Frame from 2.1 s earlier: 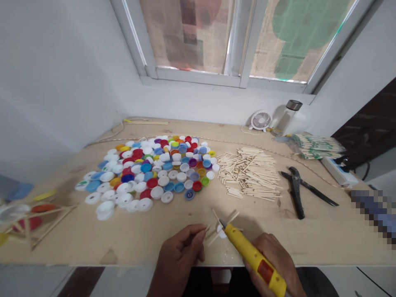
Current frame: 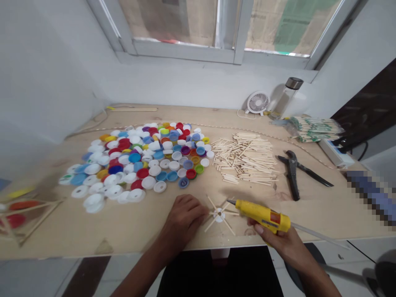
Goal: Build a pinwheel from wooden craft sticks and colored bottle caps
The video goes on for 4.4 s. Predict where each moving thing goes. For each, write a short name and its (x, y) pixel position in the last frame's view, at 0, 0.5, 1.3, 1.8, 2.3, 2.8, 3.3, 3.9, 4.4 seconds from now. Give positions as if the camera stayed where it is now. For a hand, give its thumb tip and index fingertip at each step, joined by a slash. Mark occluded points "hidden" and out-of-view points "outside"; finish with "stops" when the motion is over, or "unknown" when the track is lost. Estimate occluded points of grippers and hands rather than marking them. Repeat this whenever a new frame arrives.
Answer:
left hand: (205, 212)/(208, 218) (206, 212)/(208, 218) (212, 241)/(219, 212) (204, 226)/(217, 209) (202, 225)/(215, 206) (204, 226)/(200, 204) (201, 227)/(197, 207) (202, 226)/(200, 207) (201, 226)/(203, 209)

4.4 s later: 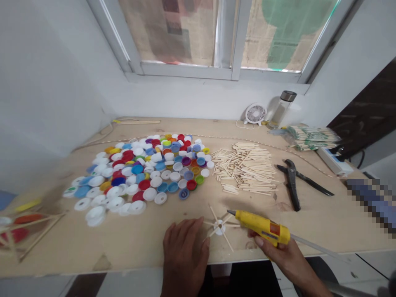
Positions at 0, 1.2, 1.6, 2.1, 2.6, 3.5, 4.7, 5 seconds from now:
yellow hot glue gun: (262, 227) (262, 227) (262, 227) (262, 227) (268, 225) (268, 248) (252, 259) (253, 258)
wooden craft stick: (233, 224) (233, 224) (233, 224) (233, 224) hidden hidden (210, 236) (210, 235)
left hand: (201, 239)/(203, 221) (225, 251)/(222, 223) (225, 248)/(223, 223) (210, 248)/(219, 242) (235, 221)/(233, 233) unknown
right hand: (256, 237)/(250, 232) (256, 237)/(250, 232) (256, 238)/(249, 233) (257, 237)/(250, 233) (259, 234)/(252, 232) (256, 261)/(250, 249) (247, 270)/(254, 274) (246, 269)/(252, 272)

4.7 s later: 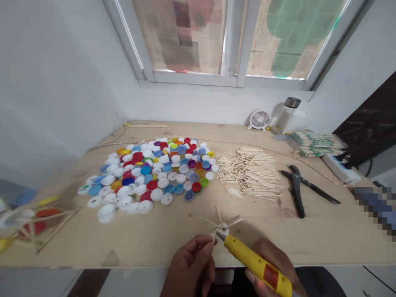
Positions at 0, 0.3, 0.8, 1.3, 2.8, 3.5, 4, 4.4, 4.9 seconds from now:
yellow hot glue gun: (256, 263) (257, 262) (257, 262) (264, 253) (268, 241) stops
wooden craft stick: (212, 222) (212, 222) (212, 222) (212, 222) (212, 222) (212, 222) (212, 222) (221, 210) (222, 209)
wooden craft stick: (214, 238) (214, 237) (214, 238) hidden (213, 226) (214, 226) (214, 226) (212, 225) (209, 221)
left hand: (214, 241)/(215, 244) (213, 243)/(214, 245) (214, 243)/(215, 246) (214, 243)/(213, 255) (209, 226)/(210, 233) (209, 226)/(211, 234) (209, 225)/(209, 236) (201, 233)/(210, 229) (203, 241)/(211, 237)
right hand: (250, 273)/(257, 278) (250, 272)/(255, 276) (252, 275)/(259, 278) (257, 265)/(261, 259) (260, 250)/(255, 242) stops

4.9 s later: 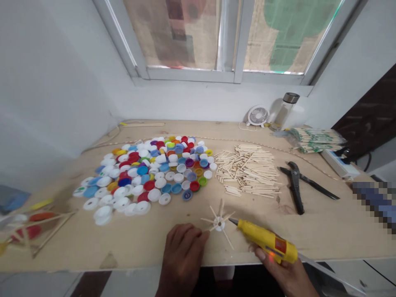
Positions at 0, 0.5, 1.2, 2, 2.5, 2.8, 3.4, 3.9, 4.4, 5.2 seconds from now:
yellow hot glue gun: (267, 240) (267, 240) (268, 240) hidden hidden hidden (280, 234) (279, 233) (280, 233) (258, 250)
wooden craft stick: (221, 208) (227, 213) (229, 214) (234, 221) stops
wooden craft stick: (208, 220) (212, 210) (213, 209) (221, 207) stops
left hand: (201, 241)/(209, 236) (197, 228)/(206, 225) (210, 249)/(211, 250) (190, 227)/(198, 226) (232, 193)/(231, 195) (232, 192)/(231, 194) (229, 195)/(231, 194) (218, 194)/(216, 189) (220, 194)/(219, 187) (209, 237)/(207, 240)

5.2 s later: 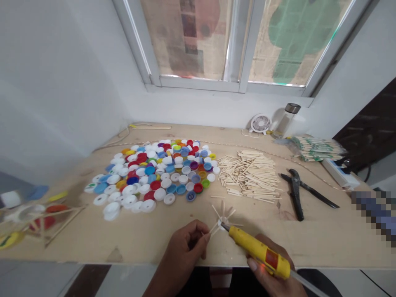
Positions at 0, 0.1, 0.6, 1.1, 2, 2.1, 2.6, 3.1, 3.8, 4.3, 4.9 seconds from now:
yellow hot glue gun: (257, 251) (254, 253) (251, 254) (252, 254) (250, 260) (253, 253) (267, 241) (266, 240) (265, 239) (265, 240) (260, 242)
wooden craft stick: (212, 230) (212, 230) (214, 228) (213, 228) (213, 230) (214, 230) (214, 223) stops
left hand: (211, 235)/(209, 240) (212, 234)/(210, 239) (215, 233)/(211, 238) (215, 233)/(212, 240) (213, 235)/(211, 240) (211, 235)/(210, 242) (206, 224)/(208, 229) stops

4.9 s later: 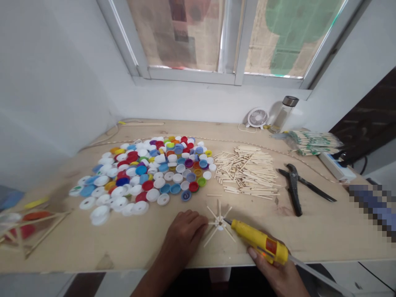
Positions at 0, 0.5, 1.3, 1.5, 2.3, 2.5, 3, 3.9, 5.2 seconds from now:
yellow hot glue gun: (259, 240) (259, 239) (260, 239) (263, 239) (282, 230) (281, 229) (279, 231) (281, 238) (263, 260)
white cap hub with stick spokes: (220, 223) (220, 223) (220, 222) (220, 223) (223, 225) (223, 225) (223, 225) (236, 225) (236, 227)
wooden craft stick: (218, 208) (218, 208) (219, 207) (218, 208) (233, 217) (233, 217) (233, 217) hidden hidden
wooden craft stick: (212, 224) (211, 223) (210, 222) (210, 223) (218, 210) (218, 210) (218, 210) hidden hidden
wooden craft stick: (214, 196) (214, 196) (214, 196) (214, 196) (214, 196) (218, 196) (220, 205) (224, 227) (225, 232)
left hand: (205, 223)/(207, 230) (204, 223)/(207, 229) (220, 244)/(222, 222) (217, 240)/(220, 223) (207, 212)/(215, 214) (208, 199)/(213, 200) (207, 192)/(210, 197) (224, 226)/(231, 221) (228, 237)/(225, 234)
right hand: (251, 250)/(251, 238) (252, 250)/(249, 239) (252, 248)/(250, 234) (254, 246)/(250, 239) (271, 235)/(266, 234) (269, 234)/(265, 234) (270, 237)/(265, 235) (270, 244)/(264, 239) (257, 265)/(267, 274)

